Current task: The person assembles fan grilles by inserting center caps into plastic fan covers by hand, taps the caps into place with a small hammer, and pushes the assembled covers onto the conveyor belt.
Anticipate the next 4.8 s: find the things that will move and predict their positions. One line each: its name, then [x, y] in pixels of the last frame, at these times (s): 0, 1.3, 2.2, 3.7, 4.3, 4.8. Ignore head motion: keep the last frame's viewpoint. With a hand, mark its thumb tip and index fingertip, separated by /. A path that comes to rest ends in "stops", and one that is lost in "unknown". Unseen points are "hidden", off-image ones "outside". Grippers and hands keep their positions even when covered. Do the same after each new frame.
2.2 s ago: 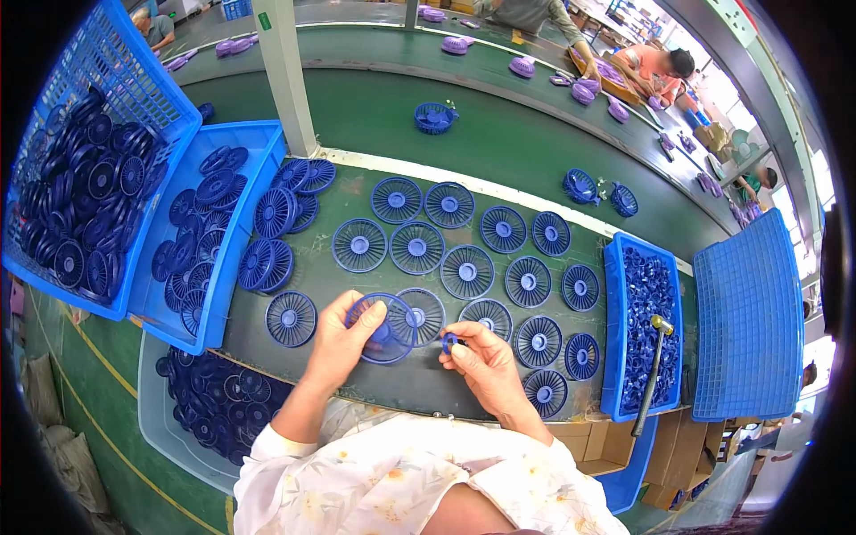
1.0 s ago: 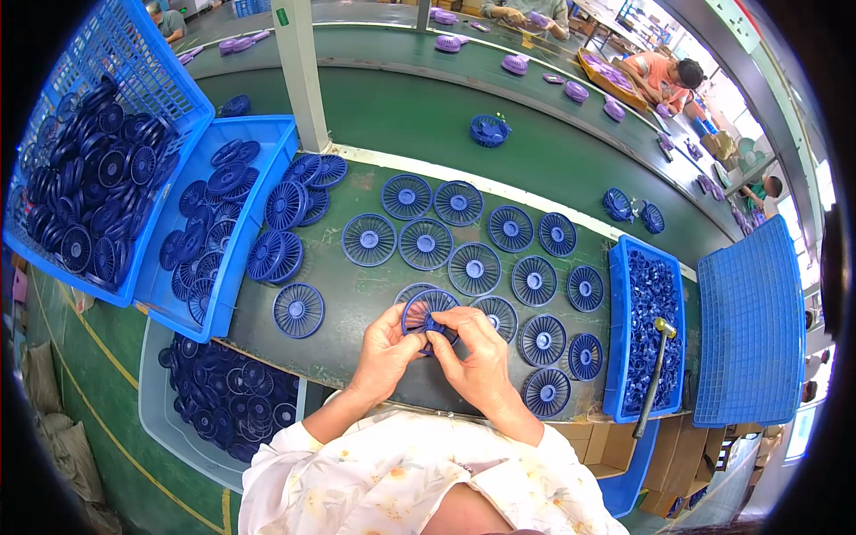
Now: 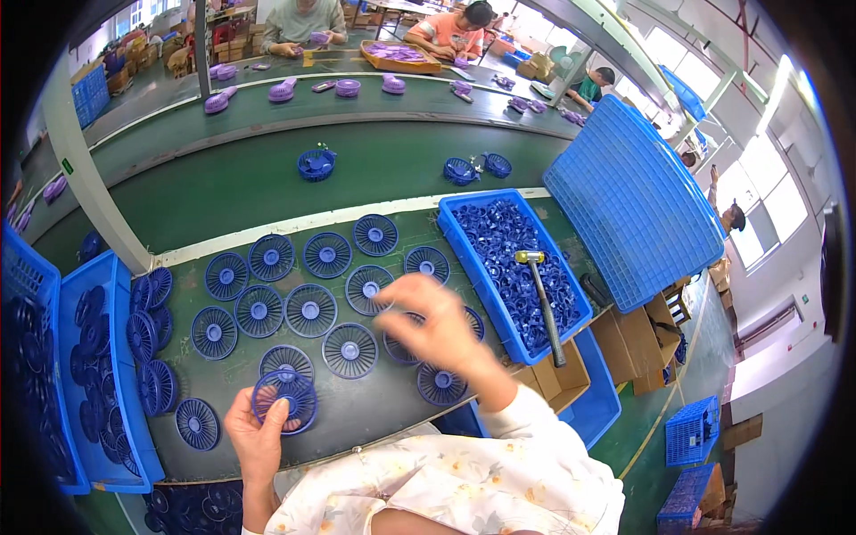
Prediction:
blue round fan cover: [285, 403] [235, 385] stops
blue round fan cover: [197, 424] [208, 434] [292, 390] [305, 409] [279, 413] [193, 422]
small blue center cap: hidden [370, 359] [324, 378] hidden hidden hidden
left hand: [282, 401]/[273, 392] [225, 428]/[184, 417] [277, 388]/[285, 382] [299, 410]/[298, 396] [285, 423]/[272, 411] [198, 416]/[175, 405]
right hand: [385, 325]/[383, 301] [382, 346]/[378, 340] [328, 388]/[317, 365] [314, 422]/[306, 407] [321, 429]/[304, 376] [324, 397]/[312, 366]

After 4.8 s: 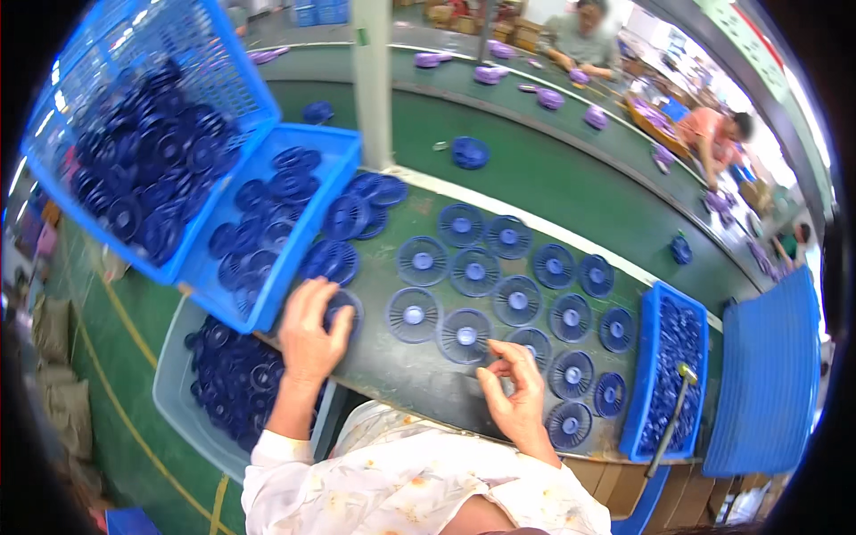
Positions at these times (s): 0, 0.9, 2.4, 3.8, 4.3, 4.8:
blue round fan cover: hidden [340, 270] [470, 353] [517, 409] stops
left hand: [345, 315]/[331, 292] [333, 250]/[329, 243] [451, 340]/[462, 342] [489, 431]/[512, 424] [475, 401]/[483, 389] [351, 278]/[325, 240]
right hand: [476, 373]/[488, 343] [665, 335]/[667, 330] [487, 373]/[491, 351] [625, 361]/[631, 350] [653, 316]/[654, 309] [676, 329]/[676, 323]

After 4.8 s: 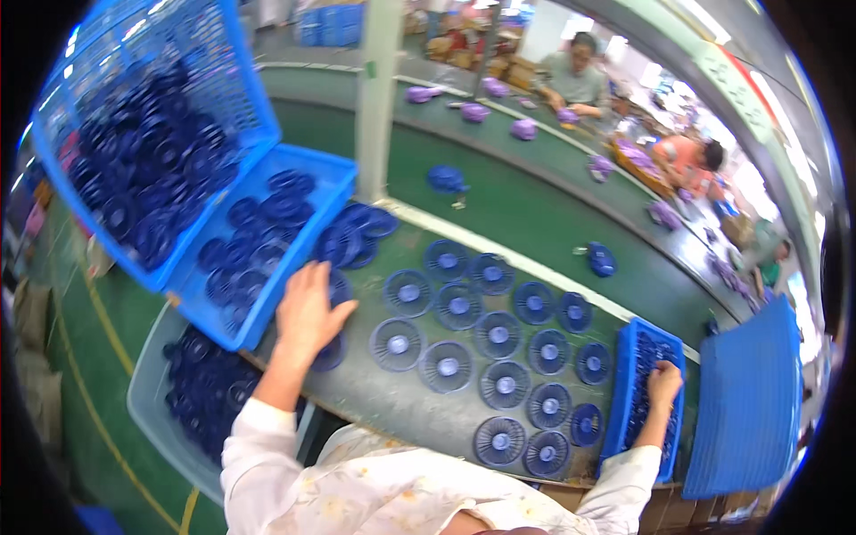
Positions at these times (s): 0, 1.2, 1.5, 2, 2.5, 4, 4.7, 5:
blue round fan cover: [328, 290] [450, 379] [455, 380] [455, 396] [464, 397] [448, 428] stops
blue round fan cover: hidden [322, 291] [322, 291] [322, 291] [322, 291] [322, 291] [313, 286] [383, 319]
small blue center cap: hidden [477, 395] [459, 381] hidden hidden hidden hidden hidden
small blue center cap: hidden hidden hidden hidden hidden hidden [602, 380] [490, 383]
left hand: [348, 305]/[326, 266] [435, 367]/[443, 368] [439, 366]/[447, 368] [449, 379]/[455, 384] [465, 378]/[469, 387] [432, 452]/[447, 430] [327, 292]/[316, 284] [364, 312]/[373, 309]
right hand: [659, 370]/[659, 365] [473, 407]/[476, 385] [460, 398]/[467, 375] [458, 405]/[462, 388] [468, 407]/[473, 392] [653, 377]/[659, 378] [605, 382]/[605, 370] [498, 386]/[493, 368]

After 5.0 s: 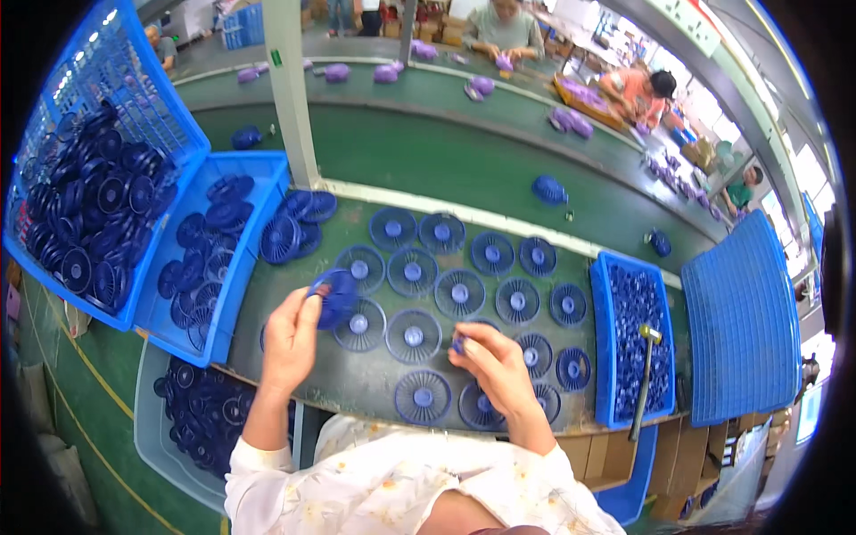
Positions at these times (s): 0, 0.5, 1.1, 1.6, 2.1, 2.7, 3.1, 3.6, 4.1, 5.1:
blue round fan cover: [332, 300] [414, 339] [411, 338] [424, 347] [418, 366] [306, 286] stops
blue round fan cover: hidden [280, 238] [280, 238] [280, 238] [280, 238] [280, 238] [280, 238] [280, 238] [291, 216] [401, 346]
small blue center cap: [460, 344] [443, 350] [427, 344] hidden hidden hidden hidden hidden hidden hidden
left hand: [315, 296]/[326, 291] [391, 333]/[407, 329] [401, 349]/[403, 325] [422, 362]/[424, 332] [414, 367]/[425, 347] [308, 311]/[315, 287] [285, 270]/[292, 216] [263, 263]/[287, 208] [303, 248]/[285, 187] [410, 340]/[397, 332]
right hand: [469, 345]/[461, 328] [442, 365]/[444, 339] [427, 357]/[433, 333] [431, 355]/[437, 337] [425, 376]/[421, 355] [463, 354]/[464, 330] [470, 352]/[471, 330] [544, 335]/[550, 314] [630, 301]/[634, 301] [606, 290]/[605, 290]

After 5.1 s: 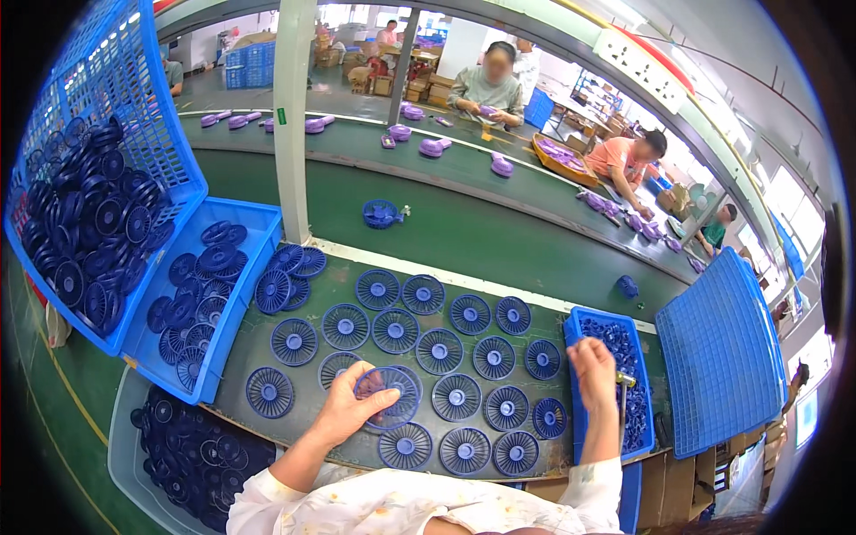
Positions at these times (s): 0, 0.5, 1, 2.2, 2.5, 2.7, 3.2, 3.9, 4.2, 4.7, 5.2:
blue round fan cover: [388, 397] [401, 390] [412, 394] [419, 399] [419, 406] [422, 411] [439, 418] [402, 406] [406, 414] [422, 423] [417, 419]
small yellow-faced hammer: [622, 416] [622, 416] [622, 416] [622, 416] [622, 416] [622, 416] [622, 416] [625, 418] [635, 415] [578, 449] [553, 444]
small blue center cap: hidden [462, 391] [442, 397] hidden hidden hidden hidden hidden hidden hidden hidden
left hand: [397, 392]/[384, 384] [398, 381]/[397, 379] [395, 381]/[406, 383] [409, 395]/[413, 391] [408, 396]/[414, 394] [413, 398]/[417, 399] [439, 416]/[437, 408] [398, 407]/[394, 396] [404, 415]/[399, 406] [420, 421]/[416, 412] [415, 418]/[411, 409]
right hand: [582, 343]/[581, 343] [451, 402]/[465, 382] [434, 412]/[439, 389] [424, 407]/[429, 390] [422, 414]/[423, 399] [424, 421]/[424, 405] [446, 412]/[442, 403] [617, 438]/[631, 437] [624, 438]/[626, 442] [562, 475]/[572, 459] [549, 469]/[557, 456]

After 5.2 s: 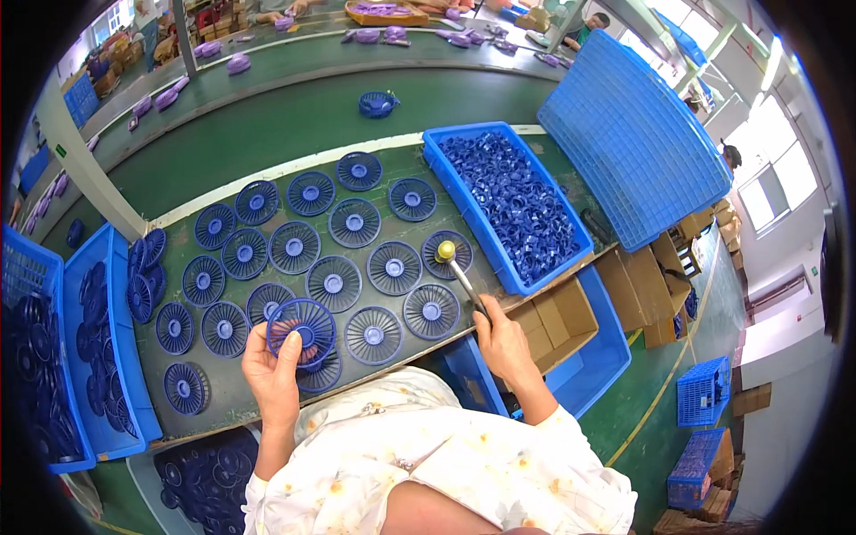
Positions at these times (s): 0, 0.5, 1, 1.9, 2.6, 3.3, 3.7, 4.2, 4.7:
blue round fan cover: [373, 336] [373, 336] [373, 336] [373, 336] [373, 336] [373, 336] [404, 305] [416, 271] [416, 271]
blue round fan cover: [301, 333] [307, 334] [300, 336] [265, 323] [271, 327] [271, 336] [266, 333] [258, 319] [235, 324]
blue round fan cover: [431, 312] [431, 312] [437, 307] [440, 290] stops
blue round fan cover: [395, 267] [395, 267] [395, 267] [395, 267] [391, 267] [381, 267] [401, 252] [406, 225] [406, 225]
small yellow-faced hammer: [467, 286] [477, 339] [470, 335] [439, 210] [426, 285] [421, 356] [440, 325] [410, 217] [383, 159]
left hand: [295, 335]/[288, 328] [296, 337]/[292, 329] [293, 339]/[286, 332] [260, 329]/[252, 323] [266, 333]/[256, 326] [268, 342]/[257, 335] [264, 340]/[254, 334] [256, 328]/[245, 322] [237, 331]/[227, 328]
right hand: [479, 315]/[482, 297] [480, 373]/[482, 349] [486, 363]/[488, 345] [457, 235]/[459, 224] [452, 322]/[453, 306] [449, 380]/[449, 363] [465, 352]/[467, 333] [434, 248]/[435, 238] [403, 191]/[406, 185]

